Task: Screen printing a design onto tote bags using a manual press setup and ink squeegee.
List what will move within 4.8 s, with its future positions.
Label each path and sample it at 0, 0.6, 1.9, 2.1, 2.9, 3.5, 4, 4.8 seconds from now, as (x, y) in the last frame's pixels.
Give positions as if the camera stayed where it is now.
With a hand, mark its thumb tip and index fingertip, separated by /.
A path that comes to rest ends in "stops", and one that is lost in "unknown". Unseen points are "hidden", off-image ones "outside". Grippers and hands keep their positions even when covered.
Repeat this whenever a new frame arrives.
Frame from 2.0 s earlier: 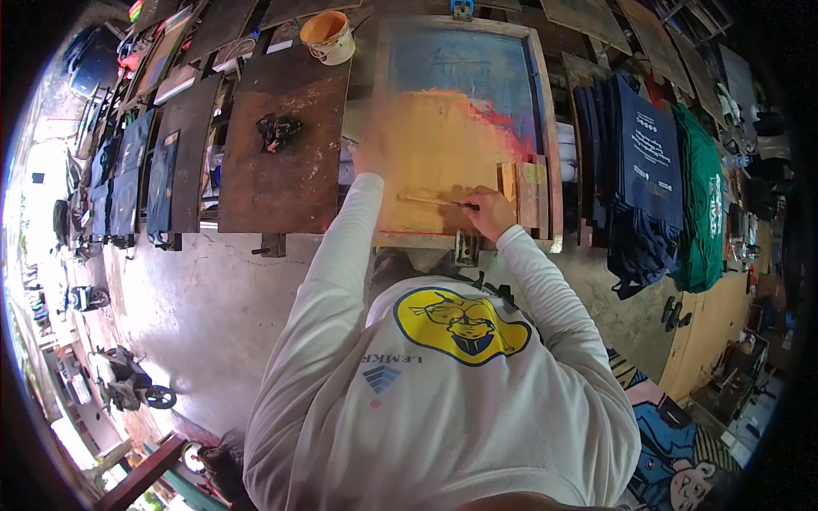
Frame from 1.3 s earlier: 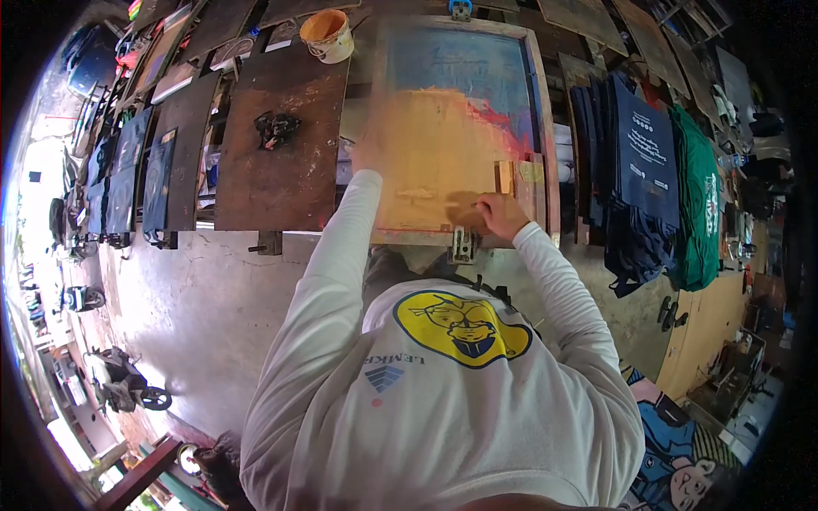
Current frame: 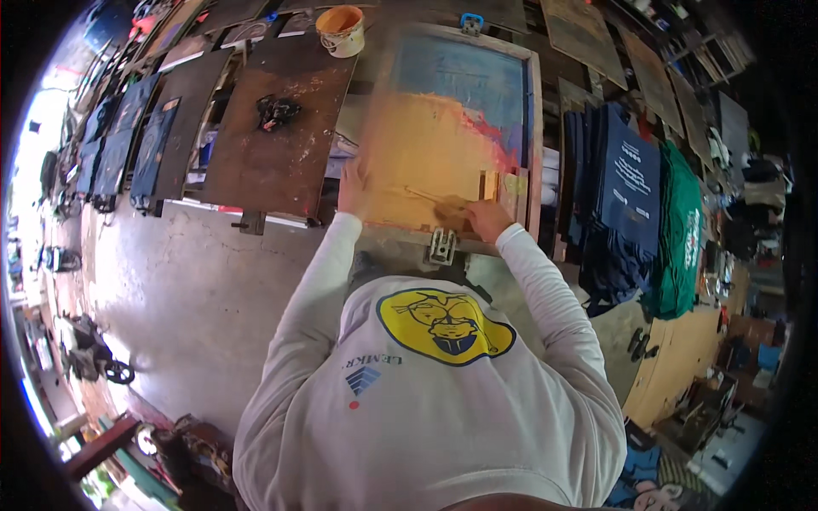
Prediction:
thin ink spatula: (437, 199) (438, 199) (428, 194) (425, 206) (435, 206) (429, 206) (414, 199) (411, 203)
left hand: (372, 172)/(361, 155) (368, 187)/(347, 172) stops
right hand: (466, 211)/(471, 212) (462, 212)/(467, 212) (454, 210)/(459, 209) (454, 213)/(459, 212) (462, 219)/(468, 219) (458, 218)/(463, 217) (449, 211)/(454, 208) (440, 213)/(443, 211)

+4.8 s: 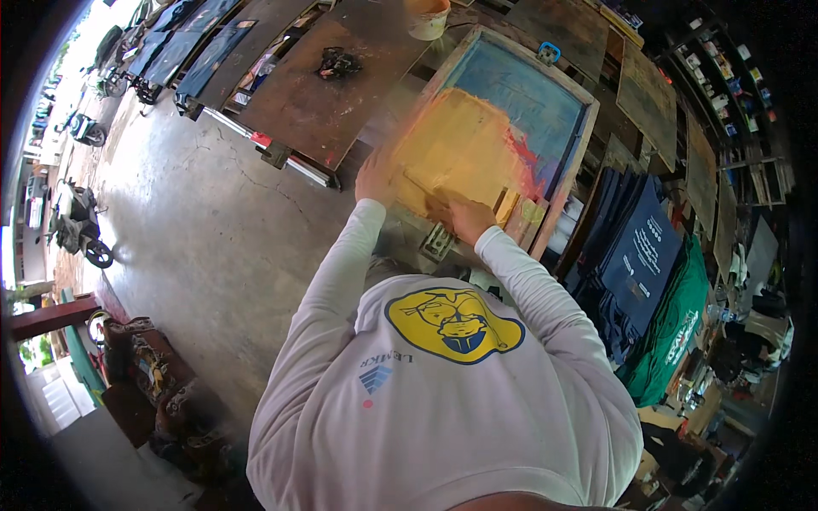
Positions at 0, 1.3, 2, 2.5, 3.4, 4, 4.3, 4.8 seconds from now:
thin ink spatula: (428, 193) (437, 187) (438, 184) (432, 193) (450, 184) (466, 172) (445, 162) (446, 166)
left hand: (400, 163)/(384, 144) (399, 161)/(384, 143) (399, 161)/(383, 144) (399, 161)/(385, 143) (399, 162)/(387, 142) (429, 186)/(428, 183) (432, 187)/(437, 193) (430, 182)/(435, 187)
right hand: (452, 213)/(456, 212) (459, 203)/(462, 200) (458, 210)/(457, 203) (457, 216)/(457, 209) (460, 206)/(462, 202) (462, 194)/(452, 197) (440, 190)/(428, 194) (546, 329)/(547, 295)

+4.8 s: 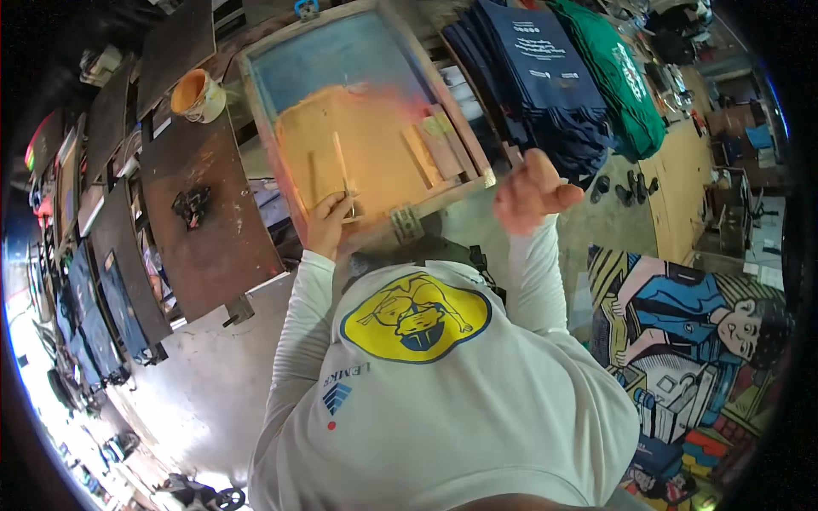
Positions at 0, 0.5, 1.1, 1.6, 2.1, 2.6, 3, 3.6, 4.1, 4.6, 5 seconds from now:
thin ink spatula: (344, 174) (354, 165) (356, 185) (354, 183) (345, 190) (352, 206) (353, 209) (355, 205) (354, 202) (354, 203) (351, 208)
wooden squeegee: (432, 149) (432, 149) (429, 150) (442, 145) (428, 126) (342, 170) (337, 186) (341, 177) (349, 159) (337, 160) (337, 180)
left hand: (348, 198)/(355, 196) (366, 194)/(371, 190) (381, 208)/(381, 205) (379, 207)/(376, 204) (358, 217)/(361, 215) (349, 222)/(356, 233) stops
right hand: (552, 211)/(527, 191) (482, 169)/(467, 164) (433, 130)/(426, 103) (437, 137)/(431, 112) (440, 106)/(426, 97) (349, 178)/(341, 149) (349, 194)/(336, 170) (350, 187)/(345, 167) (354, 166)/(357, 145) (349, 165)/(344, 147) (349, 188)/(342, 166)

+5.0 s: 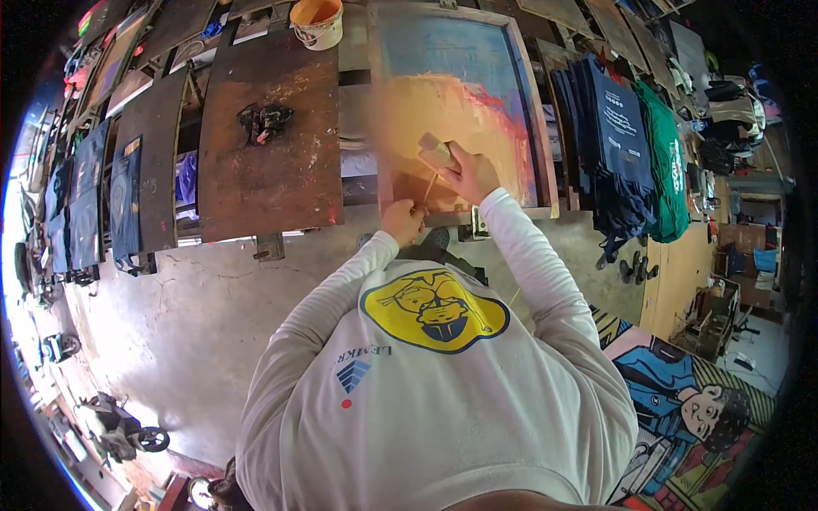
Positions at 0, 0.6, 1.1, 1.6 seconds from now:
right hand: (443, 170)/(446, 149) (453, 155)/(457, 135) (442, 169)/(445, 150) (453, 163)/(455, 143)

